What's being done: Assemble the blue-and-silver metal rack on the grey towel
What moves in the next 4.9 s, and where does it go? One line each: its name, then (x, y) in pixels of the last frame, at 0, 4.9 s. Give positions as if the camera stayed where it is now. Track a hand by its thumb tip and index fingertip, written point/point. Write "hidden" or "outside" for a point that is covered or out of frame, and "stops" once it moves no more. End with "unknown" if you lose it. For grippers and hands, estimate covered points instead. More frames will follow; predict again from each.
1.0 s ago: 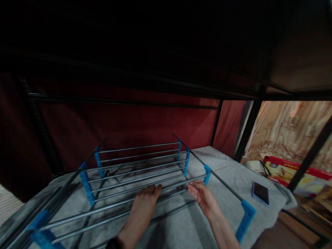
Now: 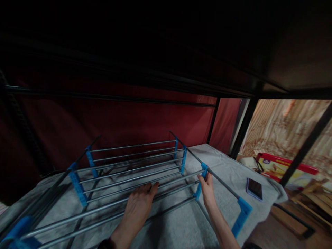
blue-and-silver metal rack: (137, 178) (134, 185)
left hand: (147, 193)/(158, 184) outside
right hand: (200, 175)/(202, 166) (197, 186)/(200, 179)

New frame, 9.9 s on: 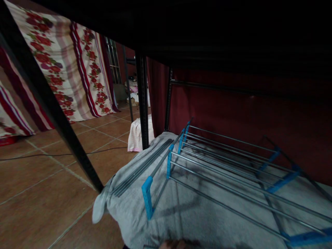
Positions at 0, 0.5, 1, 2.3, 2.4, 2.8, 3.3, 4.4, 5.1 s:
blue-and-silver metal rack: (228, 173) (228, 173) (228, 173) (228, 173) (228, 173) (228, 173) (228, 173) (223, 166) (220, 165)
silver metal rod: hidden (214, 229) (204, 220) (207, 215) (206, 216) (209, 212) (209, 204) (207, 198) (207, 196)

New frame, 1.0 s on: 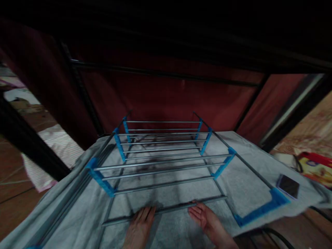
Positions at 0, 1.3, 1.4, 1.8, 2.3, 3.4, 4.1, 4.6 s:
blue-and-silver metal rack: (163, 156) (163, 156) (163, 156) (163, 156) (163, 156) (168, 154) (166, 153) (171, 157)
silver metal rod: (166, 210) (167, 204) (167, 205) (168, 199) (166, 193) (163, 189) (162, 188) (169, 187)

